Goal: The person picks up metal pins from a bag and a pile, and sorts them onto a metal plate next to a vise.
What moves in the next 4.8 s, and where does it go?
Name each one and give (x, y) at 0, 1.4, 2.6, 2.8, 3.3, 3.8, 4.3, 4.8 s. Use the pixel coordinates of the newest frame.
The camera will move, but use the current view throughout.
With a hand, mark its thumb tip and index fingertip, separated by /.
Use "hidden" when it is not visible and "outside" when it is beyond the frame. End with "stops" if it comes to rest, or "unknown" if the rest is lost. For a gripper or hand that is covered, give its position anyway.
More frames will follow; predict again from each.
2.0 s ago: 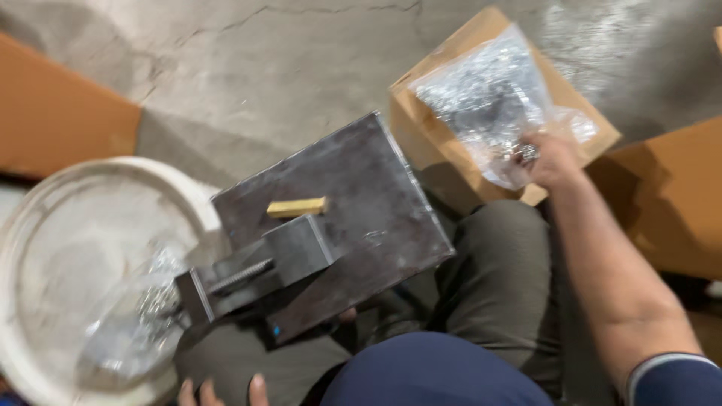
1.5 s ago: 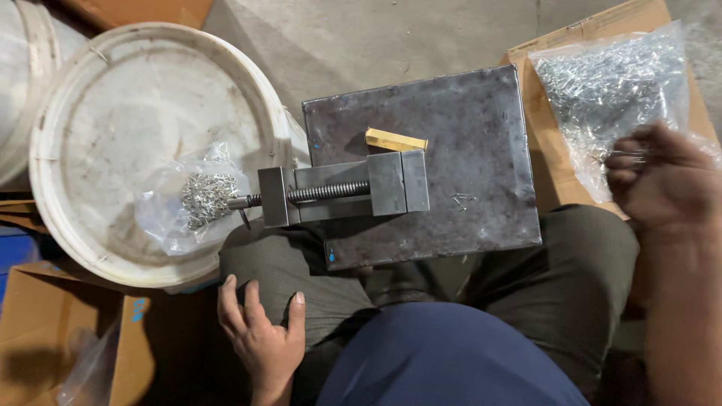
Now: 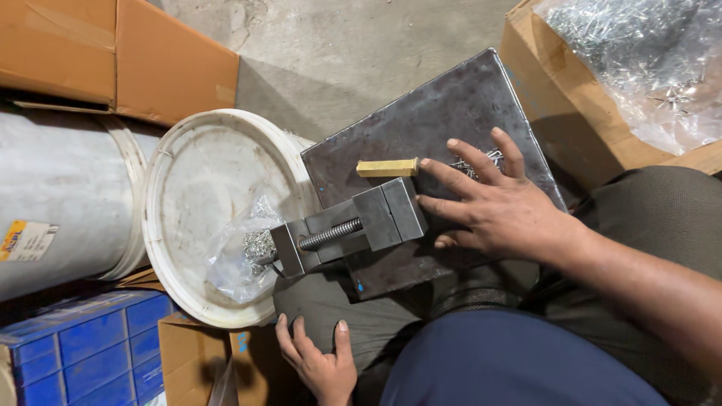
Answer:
small metal pin: hidden hidden (441, 239) (447, 237) (456, 253) (403, 177) (396, 182) hidden
left hand: (343, 325)/(301, 317) (339, 310)/(300, 302) (437, 251)/(452, 252) (442, 253)/(455, 254) (455, 263)/(458, 265) (431, 257)/(439, 249) (429, 256)/(438, 248) (426, 259)/(433, 251)
right hand: (438, 244)/(425, 200) (490, 188)/(491, 178) (452, 239)/(450, 238) (460, 238)/(460, 237) (464, 258)/(459, 249) (419, 186)/(414, 177) (412, 192)/(404, 181) (507, 195)/(508, 184)

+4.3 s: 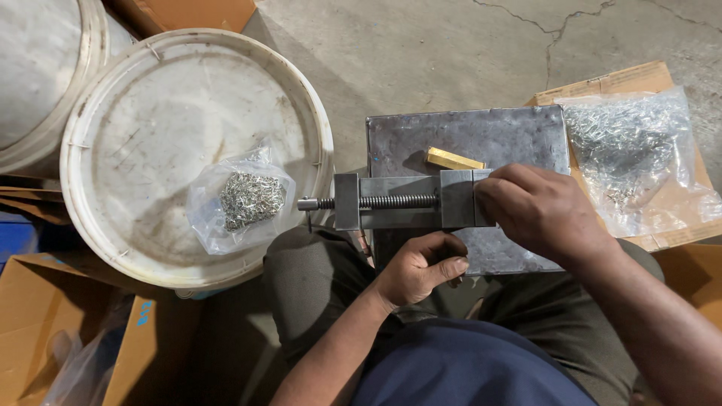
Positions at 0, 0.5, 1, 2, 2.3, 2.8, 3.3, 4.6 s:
small metal pin: hidden hidden (505, 230) (483, 183) (480, 184) hidden hidden hidden
right hand: (485, 200)/(486, 187) (533, 233)/(537, 224) (511, 241)/(513, 234) (494, 187)/(496, 179) (489, 187)/(490, 177) (540, 209)/(541, 200) (517, 232)/(520, 228) (494, 190)/(494, 181)

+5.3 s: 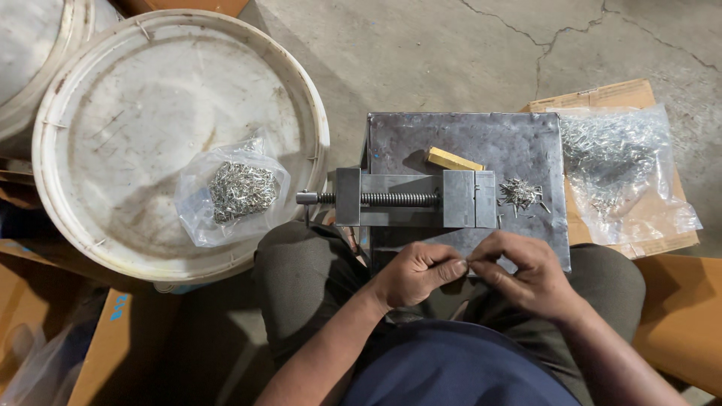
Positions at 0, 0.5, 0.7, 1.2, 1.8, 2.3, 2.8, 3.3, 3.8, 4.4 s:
handful of metal pins: (520, 194) (520, 194) (520, 194) (520, 194) (520, 194) (520, 194) (520, 194) (520, 194) (520, 194) (495, 220)
small metal pin: (468, 263) (483, 187) (481, 187) hidden hidden hidden hidden hidden hidden hidden
small metal pin: hidden hidden hidden hidden hidden (473, 254) (497, 230) (480, 183) hidden hidden
left hand: (461, 266)/(464, 279) (467, 266)/(473, 261) (467, 267)/(473, 261) (464, 269)/(471, 263) (457, 268)/(462, 263) (474, 280)/(470, 267) (469, 273)/(473, 256) (471, 271)/(472, 258) (463, 273)/(465, 261) (462, 271)/(459, 257)
right hand: (478, 265)/(478, 258) (496, 189)/(499, 182) (490, 190)/(493, 181) (526, 214)/(527, 206) (497, 226)/(500, 215) (482, 257)/(488, 253) (498, 234)/(504, 228) (488, 188)/(492, 179) (557, 192)/(560, 183) (504, 236)/(507, 230)

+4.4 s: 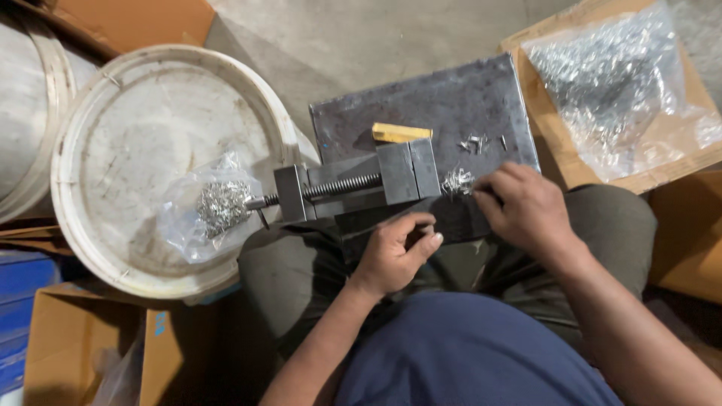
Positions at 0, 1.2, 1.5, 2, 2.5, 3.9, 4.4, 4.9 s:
small metal pin: hidden hidden hidden hidden hidden (466, 213) (441, 154) (433, 140)
left hand: (438, 239)/(434, 225) (443, 233)/(435, 220) (447, 234)/(438, 221) (447, 235)/(441, 225) (448, 237)/(440, 227) (450, 223)/(454, 214) (460, 228)/(452, 215) (461, 227)/(455, 212)
right hand: (480, 194)/(483, 187) (483, 203)/(485, 188) (475, 187)/(480, 182) (475, 206)/(476, 193) (476, 210)/(471, 198) (474, 220)/(475, 214) (455, 159)/(458, 151) (443, 142)/(443, 131)

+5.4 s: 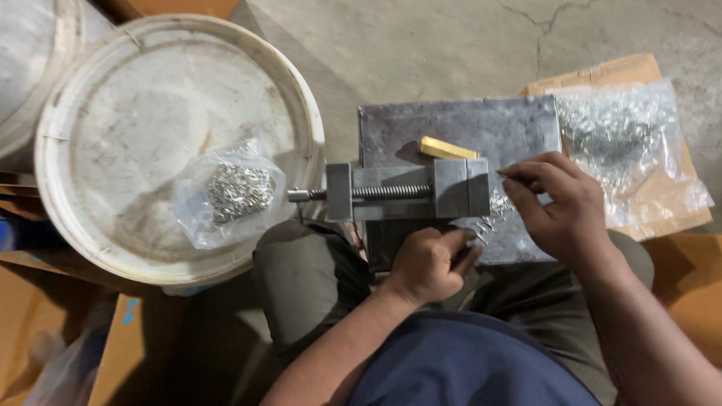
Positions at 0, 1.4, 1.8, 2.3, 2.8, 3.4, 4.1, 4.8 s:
small metal pin: hidden (482, 232) (482, 240) (473, 175) (471, 173) hidden hidden hidden
left hand: (479, 248)/(474, 241) (464, 255)/(472, 244) (468, 253)/(474, 244) (482, 253)/(478, 238) (483, 254)/(480, 242) (466, 243)/(472, 233) (477, 259)/(471, 244) (477, 256)/(474, 249)
right hand: (506, 184)/(505, 174) (489, 237)/(484, 236) (495, 241)/(496, 233) (484, 183)/(486, 173) (483, 185)/(482, 173) (498, 243)/(496, 232) (486, 240)/(483, 238) (492, 252)/(493, 246)

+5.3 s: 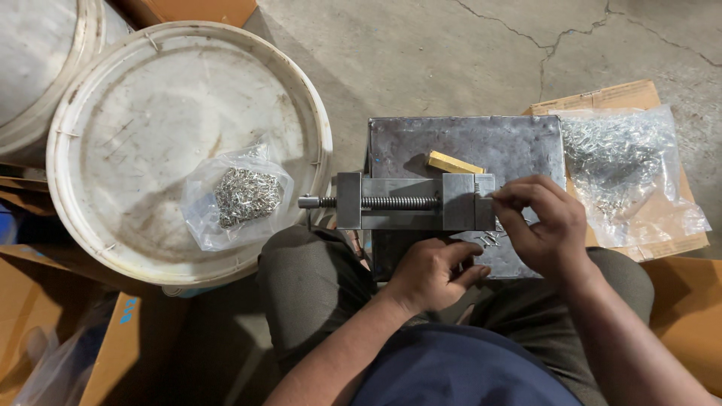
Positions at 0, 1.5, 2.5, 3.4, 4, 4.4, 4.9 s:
small metal pin: hidden hidden (484, 242) (501, 246) (486, 195) (482, 193) hidden
left hand: (489, 273)/(481, 253) (478, 263)/(477, 253) (494, 271)/(478, 253) (489, 268)/(481, 255) (489, 269)/(484, 253) (489, 269)/(484, 254) (477, 261)/(476, 251)
right hand: (500, 204)/(502, 197) (509, 252)/(510, 244) (497, 246)/(493, 241) (506, 246)/(508, 244) (497, 202)/(498, 195) (493, 200)/(494, 192) (507, 254)/(506, 242)

